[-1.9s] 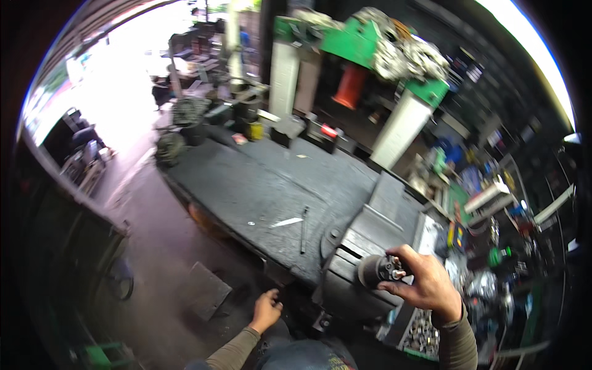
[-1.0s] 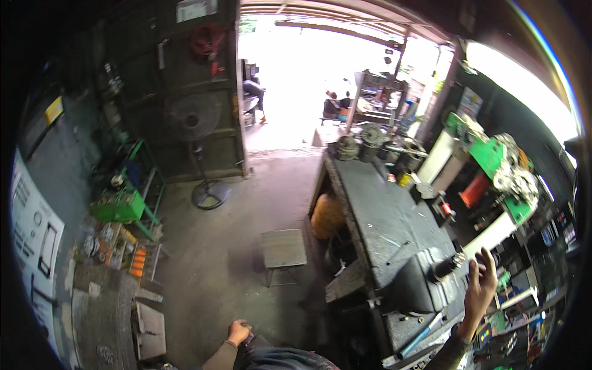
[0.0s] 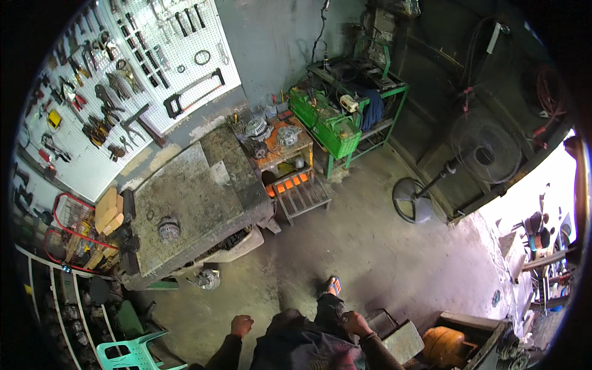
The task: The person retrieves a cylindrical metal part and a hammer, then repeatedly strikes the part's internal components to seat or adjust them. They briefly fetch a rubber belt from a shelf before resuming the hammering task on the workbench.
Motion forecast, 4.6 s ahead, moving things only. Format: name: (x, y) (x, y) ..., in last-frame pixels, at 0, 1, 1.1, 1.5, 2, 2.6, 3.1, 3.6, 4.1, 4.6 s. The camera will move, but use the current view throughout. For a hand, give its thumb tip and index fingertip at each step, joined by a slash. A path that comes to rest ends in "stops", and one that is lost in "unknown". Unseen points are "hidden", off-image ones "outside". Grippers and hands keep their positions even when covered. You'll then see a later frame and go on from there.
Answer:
worn steel pipe sleeve: hidden hidden hidden hidden hidden (305, 171) (308, 178) (323, 200) (343, 309) outside
silver grooved metal ring: hidden hidden hidden hidden hidden hidden hidden (288, 184) (349, 243) outside
left hand: (253, 324)/(253, 323) (285, 164)/(276, 159) (280, 158)/(270, 154) (274, 147)/(265, 146) (266, 146)/(261, 146) (303, 173)/(302, 165) (289, 151)/(286, 146) (290, 174)/(294, 179) (352, 238)/(348, 246) outside
right hand: (338, 324)/(341, 319) (308, 211)/(309, 210) (314, 212)/(315, 211) (314, 197)/(315, 196) (312, 199)/(313, 199) (308, 180)/(314, 170) (308, 184)/(314, 179) (322, 195)/(328, 194) (330, 303)/(340, 304) outside

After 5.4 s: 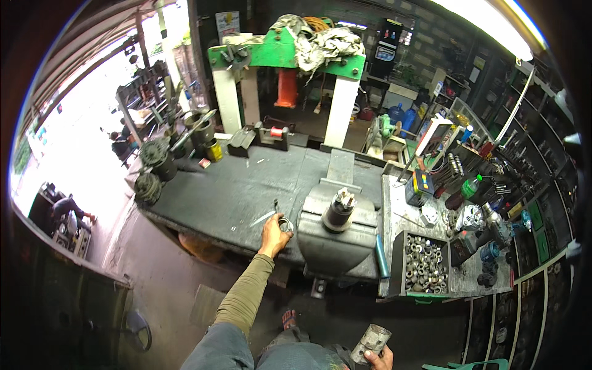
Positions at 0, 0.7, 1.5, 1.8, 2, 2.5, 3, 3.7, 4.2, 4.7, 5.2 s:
black cylindrical starter solenoid with copper terminals: (340, 210) (340, 210) (340, 210) (334, 216) (338, 203) (350, 142) (344, 150) (349, 149) stops
worn steel pipe sleeve: (371, 344) (408, 280) (397, 281) (391, 264) (391, 266) (404, 283) (401, 282) (397, 221) (371, 219) stops
silver grooved metal ring: (285, 226) (320, 159) (345, 162) stops
steel vise handle bar: (318, 289) hidden hidden hidden hidden hidden hidden hidden (322, 293) (353, 298) (313, 272)
left hand: (291, 231)/(281, 214) (319, 168)/(317, 150) (328, 182)/(335, 153) (344, 235)/(334, 204) (349, 218)/(338, 196) (356, 146)/(346, 137) (348, 160)/(333, 142) (235, 270)/(231, 264) (324, 298)/(319, 291) (358, 310)/(363, 297) (315, 305)/(314, 269)
right hand: (367, 352)/(368, 339) (410, 291)/(405, 276) (395, 291)/(393, 277) (389, 276)/(389, 259) (389, 278)/(387, 260) (401, 293)/(402, 276) (399, 292)/(400, 277) (394, 243)/(391, 212) (367, 241)/(367, 206) (369, 242)/(365, 202) (369, 244)/(363, 201)

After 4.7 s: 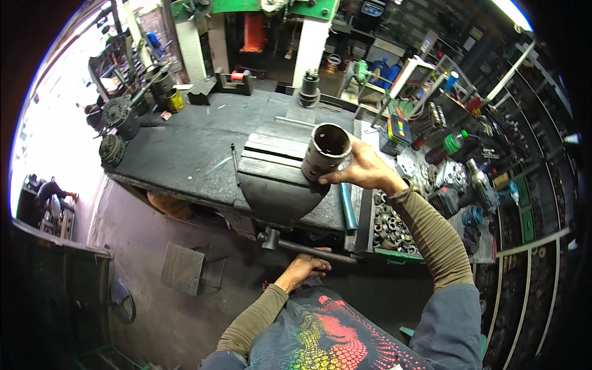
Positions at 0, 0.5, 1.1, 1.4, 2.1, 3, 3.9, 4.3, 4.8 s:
worn steel pipe sleeve: (326, 154) (324, 154) (327, 157) (324, 155) (320, 155) (321, 163) (322, 165) (331, 164) (340, 159)
steel vise handle bar: (308, 251) (229, 218) (292, 239) (294, 239) (298, 240) (323, 246) (206, 233) (215, 223) (306, 261)
grey sliding vise jaw: (280, 191) (281, 185) (263, 198) (278, 189) (279, 204) (277, 196) (274, 201) stops
left hand: (322, 265)/(328, 251) (262, 257)/(263, 216) (305, 264)/(308, 232) (294, 255)/(289, 239) (316, 255)/(321, 246) (299, 275)/(306, 254) (259, 263)/(253, 239) (275, 268)/(265, 234) (312, 276)/(318, 258)
right hand: (323, 184)/(320, 138) (322, 186)/(315, 135) (329, 186)/(322, 144) (323, 184)/(318, 143) (322, 182)/(315, 144) (320, 190)/(313, 145) (326, 184)/(320, 134) (333, 182)/(334, 137) (344, 177)/(350, 135)

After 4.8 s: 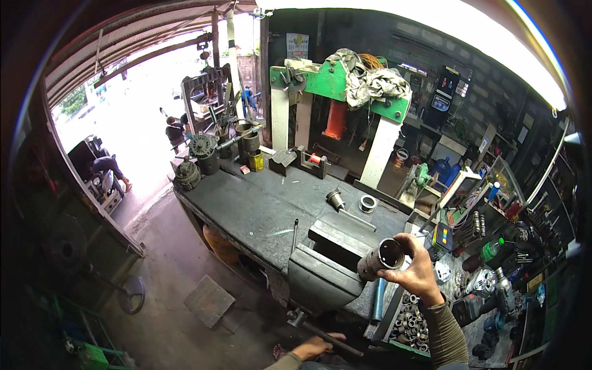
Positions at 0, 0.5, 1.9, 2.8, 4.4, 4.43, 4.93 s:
worn steel pipe sleeve: (381, 260) (365, 255) (354, 246) (331, 264) stops
steel vise handle bar: (327, 337) (270, 297) (369, 347) (351, 323) (289, 331) stops
grey sliding vise jaw: (320, 280) (321, 276) (353, 288) (361, 272) (316, 292) (316, 292) (317, 287)
left hand: (327, 350)/(338, 337) (275, 319)/(275, 298) (309, 354)/(318, 339) (312, 348)/(312, 335) (276, 339)/(274, 333) (275, 341)/(273, 334) (251, 351)/(248, 348)
right hand: (380, 275)/(395, 241) (369, 271)/(373, 233) (364, 258)/(357, 224) (342, 270)/(326, 253) (344, 276)/(322, 252) (345, 275)/(324, 249) (359, 197)/(362, 187)

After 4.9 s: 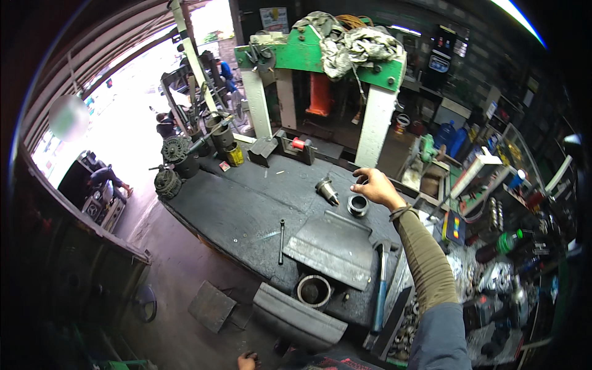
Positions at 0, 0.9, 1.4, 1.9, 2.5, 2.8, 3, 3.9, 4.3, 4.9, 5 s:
black cylindrical starter solenoid with copper terminals: (327, 191) (316, 183) (318, 226) (316, 286) (318, 283) (319, 283) (319, 282) (325, 276) stops
steel vise handle bar: (280, 348) (280, 348) (280, 348) (280, 348) (280, 348) (280, 348) (280, 347) (270, 340) (212, 334) (241, 360) (245, 359)
grey sliding vise jaw: (298, 319) (298, 319) (298, 319) (298, 319) (298, 319) (298, 319) (298, 319) (322, 301) (300, 315) (293, 319) (295, 318)
left hand: (256, 354)/(254, 350) outside (235, 333)/(232, 327) (250, 293)/(249, 281) (257, 335)/(256, 329) (272, 334)/(275, 333) (287, 334)/(293, 335) (309, 348)/(314, 340) (236, 330)/(235, 318) (268, 337)/(259, 348) (279, 346)/(267, 356)
right hand: (350, 190)/(354, 175) (321, 192)/(317, 176) (334, 243)/(304, 213) (332, 299)/(315, 270) (329, 301)/(310, 263) (328, 303)/(314, 266) (327, 302)/(313, 266) (334, 296)/(320, 260) stops

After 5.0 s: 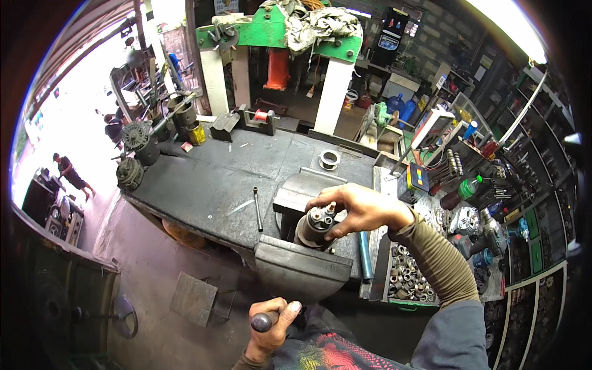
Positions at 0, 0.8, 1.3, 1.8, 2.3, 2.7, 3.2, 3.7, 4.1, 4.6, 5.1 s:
black cylindrical starter solenoid with copper terminals: (316, 225) (312, 218) (310, 224) (307, 236) (308, 247) (310, 245) (327, 240) (325, 236) (296, 231) (287, 227) (308, 238)
silver grooved metal ring: (329, 160) (329, 160) (329, 160) (329, 160) (328, 160) (336, 146) (325, 201) (326, 217) (316, 215) (314, 215) (321, 220)
claw hammer with blue handle: (364, 242) (364, 242) (364, 242) (364, 242) (364, 242) (364, 242) (364, 242) (364, 242) (364, 232) (355, 232) (368, 229)
steel vise handle bar: (270, 319) (269, 310) (284, 310) (284, 310) (284, 310) (284, 310) (284, 310) (284, 310) hidden hidden hidden
left hand: (291, 304)/(280, 321) (307, 301)/(295, 317) (291, 321)/(278, 302) (318, 233)/(319, 206) (323, 242)/(324, 218) (320, 243)/(322, 202) (317, 247)/(329, 197) (316, 254)/(342, 196) (313, 251)/(333, 208) (315, 250)/(329, 211) (319, 250)/(338, 223)
right hand: (330, 239)/(309, 206) (328, 236)/(308, 203) (358, 213)/(357, 186) (351, 213)/(353, 203) (321, 170)/(331, 149) (334, 161)/(339, 133) (327, 238)/(335, 182) (341, 241)/(361, 194) (363, 236)/(374, 226) (355, 236)/(359, 231) (362, 237)/(371, 236)

